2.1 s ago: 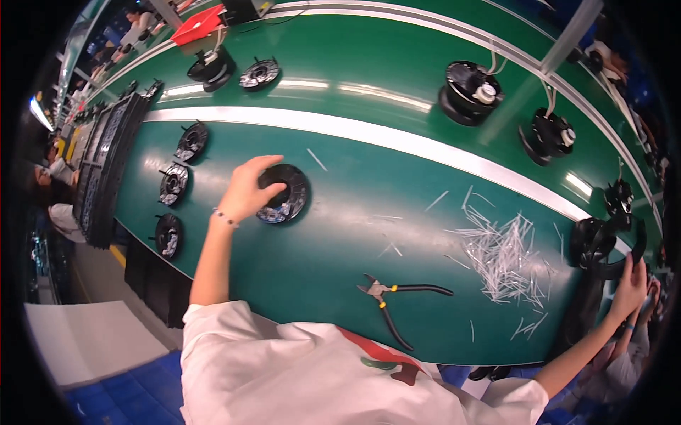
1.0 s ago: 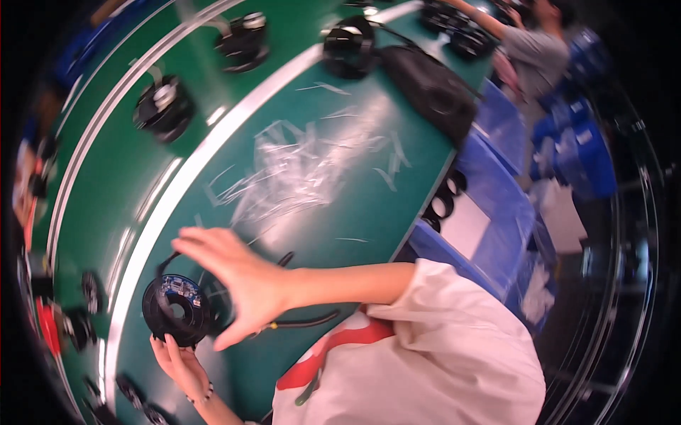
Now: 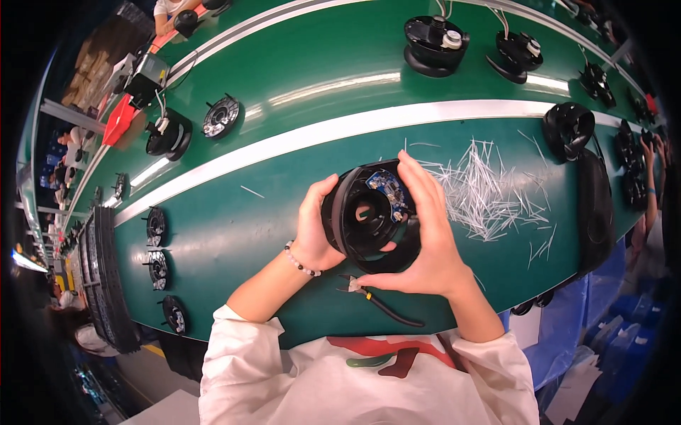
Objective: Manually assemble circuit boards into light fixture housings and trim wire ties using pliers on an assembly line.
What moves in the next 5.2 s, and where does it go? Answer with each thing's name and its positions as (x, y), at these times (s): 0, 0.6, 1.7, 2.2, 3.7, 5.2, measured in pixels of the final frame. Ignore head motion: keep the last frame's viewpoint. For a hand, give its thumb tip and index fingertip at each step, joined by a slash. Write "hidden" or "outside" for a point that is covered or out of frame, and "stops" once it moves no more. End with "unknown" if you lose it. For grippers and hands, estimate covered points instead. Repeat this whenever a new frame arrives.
black disc with circuit board: (367, 210) (349, 228) (372, 65) (355, 60) stops
black plastic ring: (378, 218) (352, 230) (372, 65) (355, 60) stops
black disc with circuit board: (221, 117) (221, 117) (221, 117) (268, 99) (220, 157) (146, 215)
black plastic ring: hidden hidden (575, 128) (588, 127) (285, 153) (153, 213)
left hand: (332, 174)/(378, 173) (323, 171)/(377, 178) (350, 60)/(363, 61) (276, 83)/(265, 72) (305, 165)/(284, 139) (214, 179)/(243, 165)
right hand: (367, 274)/(404, 164) (370, 279)/(372, 174) (590, 126)/(597, 103) (610, 133)/(612, 127) (327, 196)/(390, 105) (235, 228)/(239, 153)

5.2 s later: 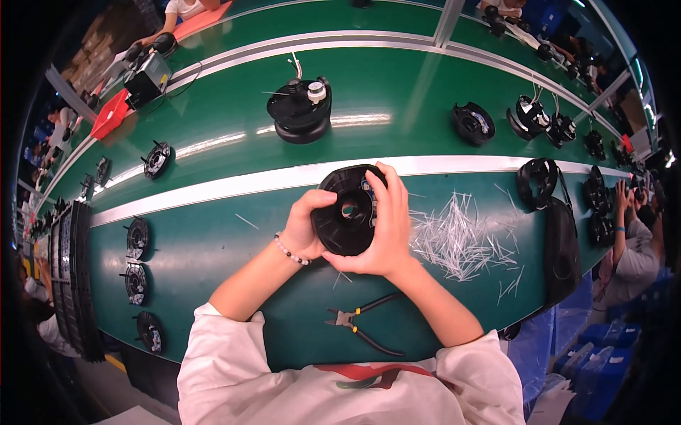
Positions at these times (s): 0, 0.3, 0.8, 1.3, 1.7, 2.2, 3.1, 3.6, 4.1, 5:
black disc with circuit board: (348, 209) (348, 211) (353, 213) (252, 151) (250, 125) stops
black plastic ring: (350, 209) (351, 209) (354, 214) (252, 151) (251, 141) (251, 126) stops
black and yellow cutting pliers: (360, 320) (360, 320) (360, 320) (360, 320) (322, 319) (402, 288) (385, 207) (377, 208) (308, 302) (253, 306)
black housing with motor and wires: (300, 110) (300, 110) (300, 110) (300, 110) (300, 110) (348, 100) (325, 182) (318, 182) (348, 108) (329, 108)
black plastic ring: hidden hidden hidden hidden hidden (513, 183) (513, 183) (513, 183) (513, 183) (488, 176)
left hand: (328, 188)/(359, 180) (326, 187)/(353, 183) (324, 173)/(357, 184) (228, 143)/(239, 139) (271, 113)/(252, 111) (354, 121)/(361, 119) (317, 204)/(328, 177) (314, 201)/(327, 175) (352, 111)/(363, 121) (187, 122)/(185, 115)
right hand: (331, 246)/(374, 167) (330, 242)/(386, 169) (357, 250)/(359, 229) (344, 362)/(328, 304) (354, 345)/(341, 305) (428, 333)/(391, 281) (393, 249)/(418, 201) (382, 245)/(406, 204) (314, 326)/(329, 292) (483, 184)/(487, 184)

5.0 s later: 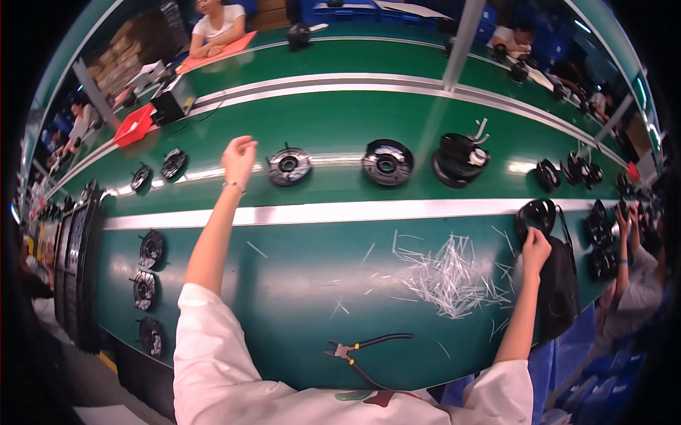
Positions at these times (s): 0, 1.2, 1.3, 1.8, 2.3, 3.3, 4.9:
black disc with circuit board: (288, 166) (330, 183) (331, 187) (336, 197) (335, 241) (284, 246) (290, 170)
black plastic ring: (535, 220) (366, 327) (356, 325) (345, 307) (339, 243) (278, 244) (290, 170)
black disc with circuit board: (173, 164) (173, 164) (173, 164) (173, 164) (173, 164) (173, 164) (229, 155)
black plastic ring: hidden (507, 224) (507, 224) (507, 224) (507, 224) (507, 224) (453, 208)
left hand: (252, 145)/(249, 138) (314, 192)/(304, 174) (317, 196)/(307, 178) (334, 220)/(316, 179) (317, 218)/(364, 216) (280, 214)/(326, 221) (222, 140)/(214, 131)
right hand: (528, 227)/(530, 227) (334, 360)/(349, 358) (322, 360)/(343, 354) (364, 351)/(365, 280) (346, 275)/(399, 211) (286, 280)/(336, 204) (440, 254)/(438, 246)

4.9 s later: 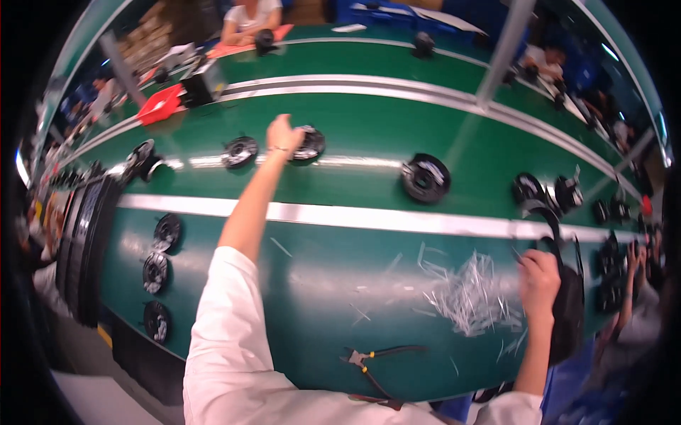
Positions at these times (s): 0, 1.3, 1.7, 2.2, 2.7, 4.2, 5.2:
black disc with circuit board: (305, 145) (366, 199) (386, 263) (395, 259) (384, 267) (381, 258) (496, 173)
black plastic ring: (535, 234) (378, 342) (391, 266) (402, 258) (385, 268) (381, 257) (496, 173)
black disc with circuit board: (240, 152) (240, 152) (240, 152) (240, 152) (240, 152) (240, 152) (354, 152)
black plastic ring: hidden (544, 259) (544, 259) (544, 259) (544, 259) (544, 259) (524, 223)
left hand: (300, 127)/(290, 116) (353, 187)/(352, 169) (376, 209)/(397, 228) (370, 217)/(402, 229) (369, 219)/(397, 235) (354, 215)/(383, 220) (356, 142)/(346, 129)
right hand: (524, 271)/(524, 265) (367, 370)/(381, 302) (369, 300)/(435, 228) (373, 290)/(438, 217) (369, 309)/(406, 227) (355, 284)/(400, 232) (509, 262)/(514, 262)

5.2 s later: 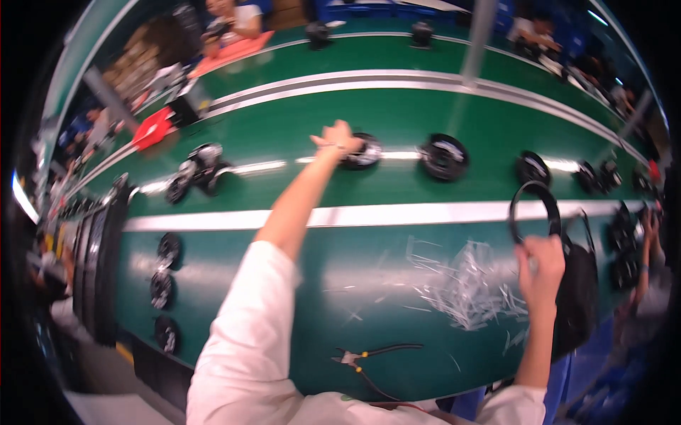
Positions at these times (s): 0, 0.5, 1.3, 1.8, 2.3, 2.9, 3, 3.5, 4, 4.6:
black disc with circuit board: (360, 151) (352, 177) (339, 177) (350, 185) (382, 229) (349, 245) (352, 253) (338, 257) (339, 257) (334, 265)
black plastic ring: (534, 216) (353, 340) (333, 322) (353, 326) (395, 242) (361, 242) (334, 260) (301, 265) (316, 263) (306, 275)
left hand: (361, 141)/(349, 129) (345, 166)/(343, 155) (325, 175)/(326, 162) (337, 187)/(334, 165) (365, 238)/(366, 205) (335, 199)/(382, 209) (342, 201)/(383, 214) (346, 207)/(376, 218) (342, 206)/(374, 216) (350, 209)/(383, 229)
right hand: (524, 253)/(528, 254) (409, 335)/(404, 328) (380, 367)/(377, 358) (360, 355)/(375, 291) (373, 265)/(445, 202) (358, 281)/(428, 191) (355, 291)/(404, 196) (349, 306)/(385, 199) (353, 303)/(401, 201) (352, 314)/(393, 219)

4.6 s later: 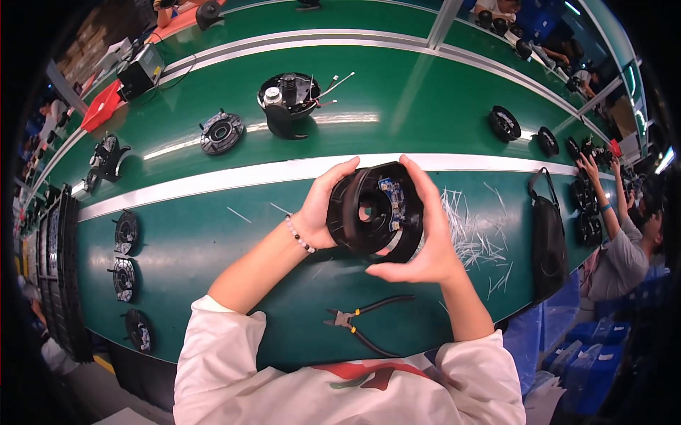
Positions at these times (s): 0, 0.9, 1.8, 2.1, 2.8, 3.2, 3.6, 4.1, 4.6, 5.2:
black and yellow cutting pliers: (360, 320) (360, 320) (360, 320) (360, 320) (360, 320) (390, 317) (476, 126) (449, 109) (458, 111) (521, 137)
black disc with circuit board: (367, 210) (382, 210) (454, 237) (472, 216) (484, 114) stops
black plastic ring: (381, 212) (384, 212) (455, 235) (472, 216) (484, 114) stops
black housing with motor and wires: (288, 103) (288, 103) (288, 103) (288, 103) (288, 103) (390, 105) (401, 111) (406, 108) (418, 111) (427, 105)
left hand: (353, 158)/(390, 176) (358, 194)/(386, 166) (367, 173)/(382, 190) (402, 163)/(413, 183) (423, 117)/(410, 114) (397, 60)/(388, 56) (403, 87)/(399, 79) (424, 91)/(423, 88) (439, 97)/(437, 93) (404, 136)/(395, 120)
right hand: (373, 265)/(410, 163) (339, 246)/(416, 173) (421, 262)/(423, 252) (434, 253)/(451, 228) (370, 353)/(361, 305) (397, 318)/(386, 302) (480, 149)/(490, 127) (457, 128)/(461, 119) (463, 129)/(471, 119) (519, 154)/(533, 139)

